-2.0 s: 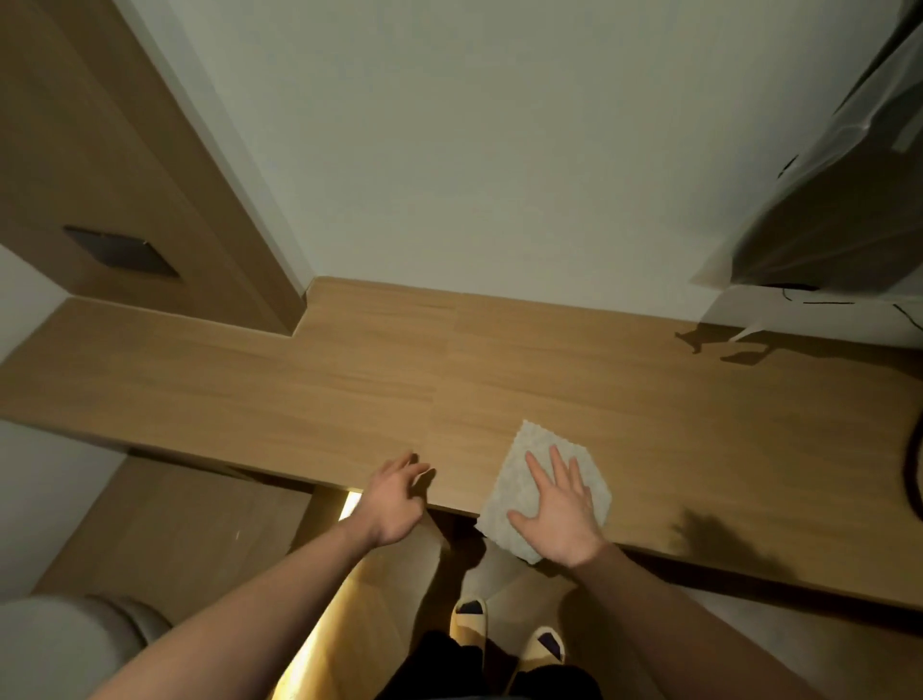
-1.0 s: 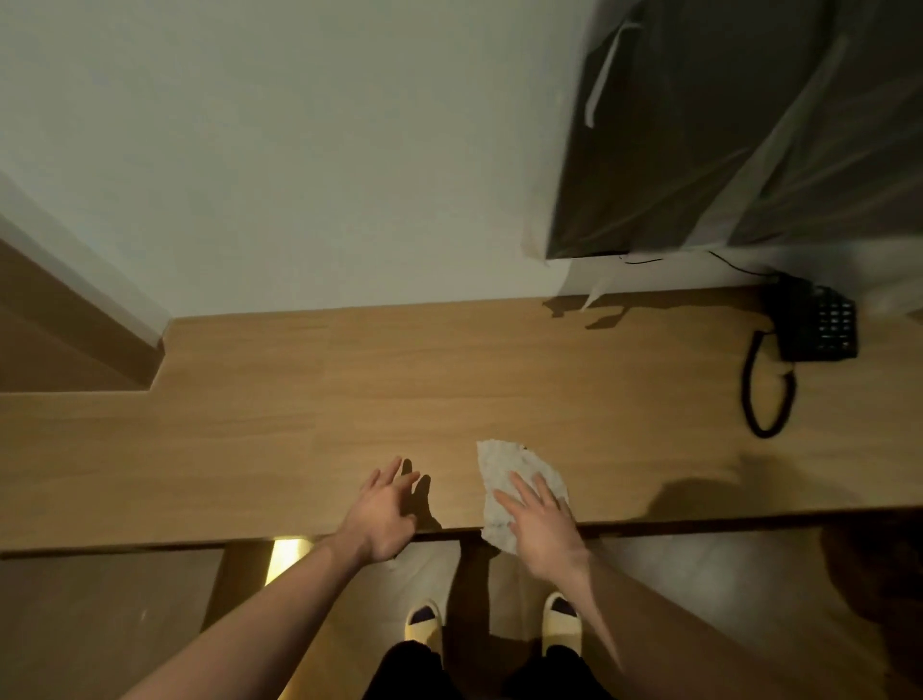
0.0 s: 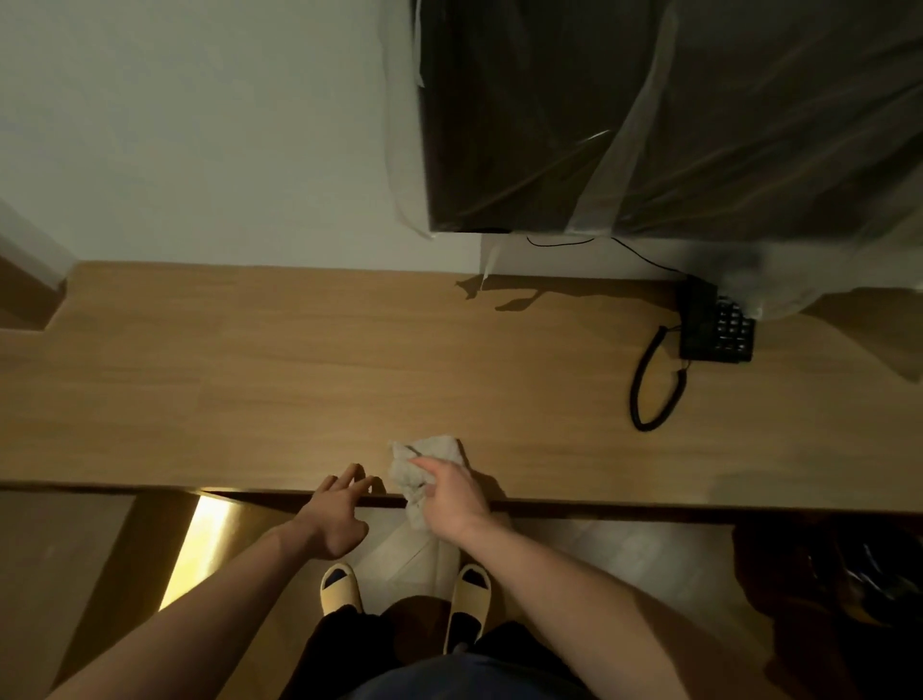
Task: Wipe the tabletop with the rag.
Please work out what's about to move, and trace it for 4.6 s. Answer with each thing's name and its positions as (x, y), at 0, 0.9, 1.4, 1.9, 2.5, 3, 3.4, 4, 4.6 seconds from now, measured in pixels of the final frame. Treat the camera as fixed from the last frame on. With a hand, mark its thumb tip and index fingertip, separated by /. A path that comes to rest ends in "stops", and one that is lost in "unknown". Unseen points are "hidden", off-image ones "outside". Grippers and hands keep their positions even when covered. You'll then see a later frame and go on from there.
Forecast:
light gray rag: (427, 473) (568, 455) (537, 399) (482, 429) (573, 374) (379, 385) (458, 405) (545, 372) (345, 334)
left hand: (360, 523)/(373, 472) (385, 492)/(390, 441) (392, 468)/(397, 421) (378, 477)/(380, 431) (343, 481)/(350, 420) (329, 489)/(348, 426) (299, 472)/(310, 414) (303, 416)/(303, 365) (213, 414)/(216, 369)
right hand: (435, 487)/(415, 453) (535, 491)/(561, 448) (542, 420)/(533, 388) (480, 469)/(472, 418) (552, 387)/(567, 361) (378, 425)/(360, 386) (445, 439)/(460, 391) (509, 390)/(553, 372) (334, 371)/(342, 335)

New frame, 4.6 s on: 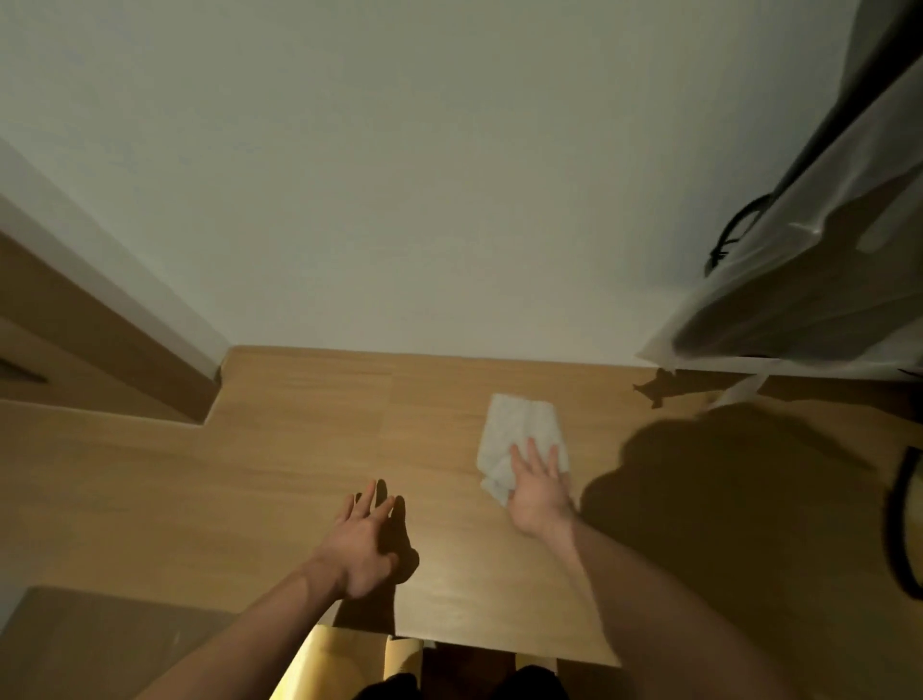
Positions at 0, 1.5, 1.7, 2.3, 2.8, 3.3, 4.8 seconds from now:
light gray rag: (521, 445) (321, 511) (330, 508) (183, 535) (388, 595) (498, 590) (663, 621)
left hand: (396, 550)/(389, 488) (328, 550)/(328, 470) (339, 543)/(345, 488) (192, 554)/(191, 518) (407, 618)/(397, 574) (488, 628)/(493, 572) (550, 628)/(549, 563)
right hand: (513, 491)/(515, 444) (419, 580)/(447, 526) (433, 633)/(469, 572) (391, 641)/(415, 576) outside/(541, 642) outside (663, 680)/(652, 605)

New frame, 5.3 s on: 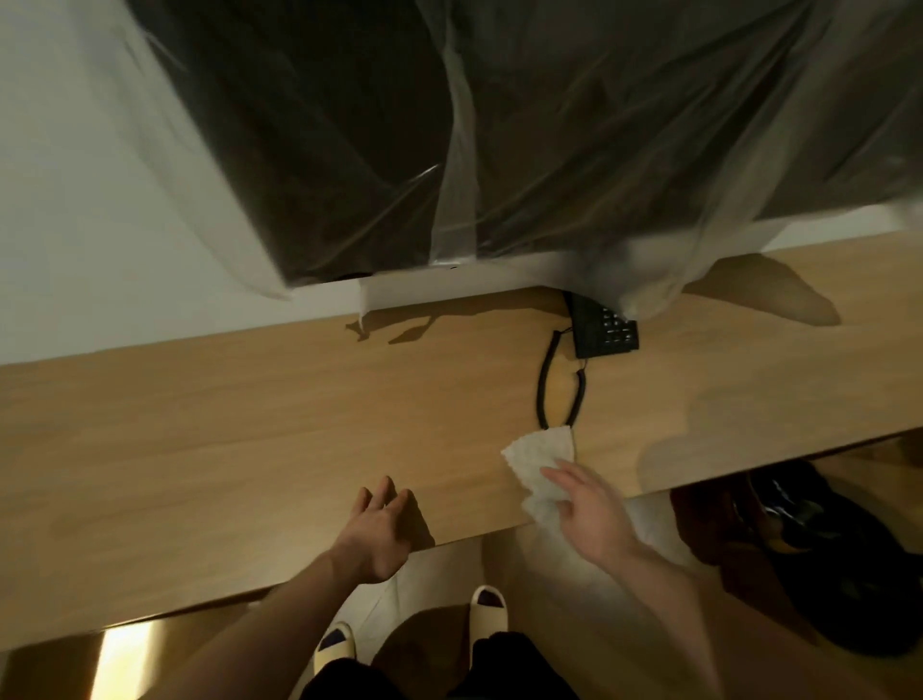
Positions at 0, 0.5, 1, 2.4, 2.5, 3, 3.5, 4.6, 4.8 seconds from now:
light gray rag: (542, 472) (582, 479) (515, 461) (489, 473) (452, 485) (291, 539) (294, 523) (100, 548) (16, 564)
left hand: (409, 539)/(400, 485) (421, 553)/(405, 496) (404, 567)/(386, 508) (297, 613)/(304, 554) (285, 608)/(292, 547) (198, 604)/(203, 533) (248, 595)/(272, 524) (37, 630)/(60, 560) outside
right hand: (569, 506)/(546, 469) (570, 519)/(568, 481) (546, 488)/(523, 458) (473, 511)/(486, 463) (428, 534)/(443, 477) (267, 586)/(276, 517) (344, 594)/(363, 552) (310, 623)/(337, 561) (329, 628)/(346, 567)

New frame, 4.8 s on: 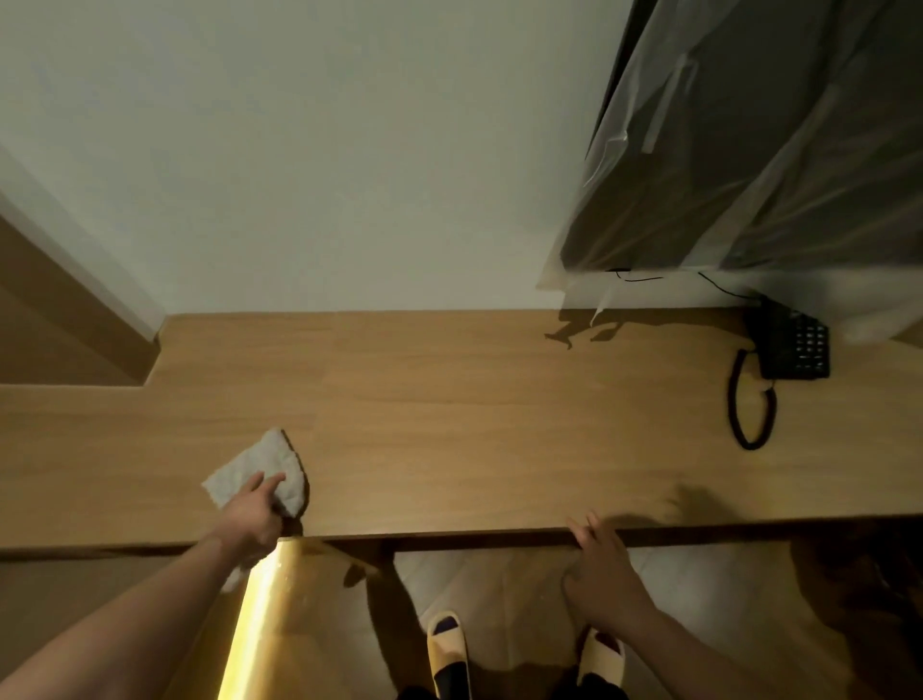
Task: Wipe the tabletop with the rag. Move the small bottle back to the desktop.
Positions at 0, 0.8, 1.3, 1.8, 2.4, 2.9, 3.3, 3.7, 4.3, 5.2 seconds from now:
light gray rag: (260, 476) (708, 466) (840, 428) (897, 342) (827, 351) stops
left hand: (265, 520)/(276, 473) (771, 506)/(765, 461) outside outside (922, 397)/(921, 366) outside outside outside outside outside
right hand: (568, 572)/(568, 525) (878, 586)/(875, 525) outside outside outside outside outside outside outside outside

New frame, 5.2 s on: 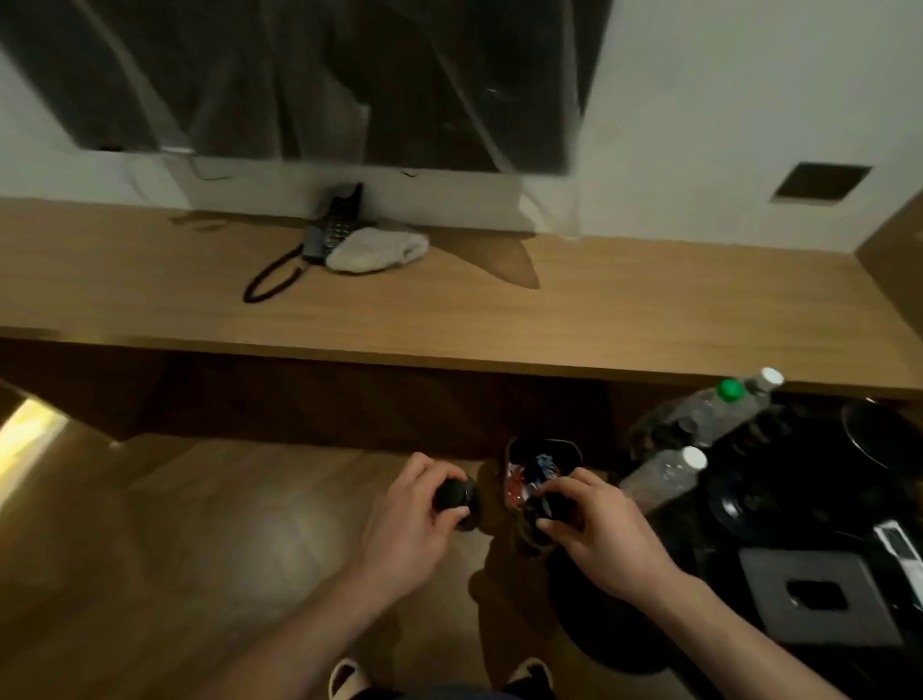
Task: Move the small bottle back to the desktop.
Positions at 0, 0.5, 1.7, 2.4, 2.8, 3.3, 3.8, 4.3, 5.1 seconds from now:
small dark bottle with black cap: (457, 504) (77, 467) outside outside outside outside outside outside hidden
small dark bottle with black cap: (542, 520) (210, 443) outside outside outside outside outside stops
left hand: (467, 507)/(469, 480) (52, 447)/(46, 416) outside outside outside outside outside outside outside
right hand: (539, 521)/(532, 483) (172, 429)/(163, 400) outside outside outside outside outside outside outside

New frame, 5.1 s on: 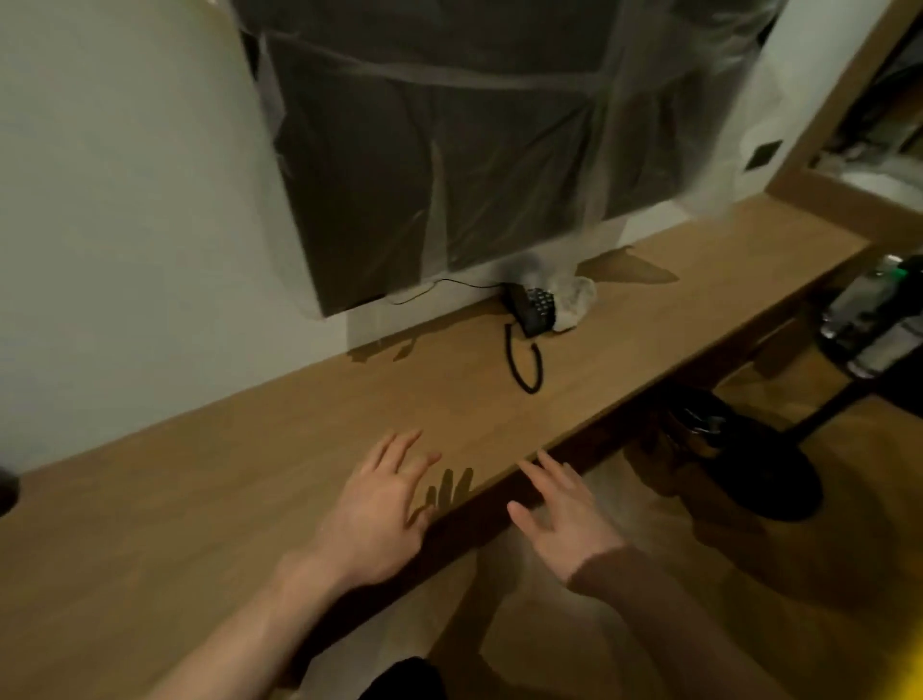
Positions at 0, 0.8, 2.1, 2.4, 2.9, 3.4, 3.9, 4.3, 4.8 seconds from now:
small dark bottle with black cap: hidden (870, 327) (870, 327) (870, 327) (874, 323) (884, 337) (873, 376) (874, 451) (774, 525)
clear bottle with white cap: (887, 348) (887, 348) (887, 348) (887, 348) (891, 351) (904, 348) (863, 362) (828, 408) (724, 459)
left hand: (435, 500)/(444, 436) (814, 390)/(824, 353) outside outside (904, 315)/(906, 295) (920, 310)/(911, 298) outside/(912, 337) outside (844, 491)/(821, 470)
right hand: (511, 496)/(520, 451) (885, 412)/(890, 384) outside outside outside outside outside outside/(914, 358) (815, 420)/(793, 412)

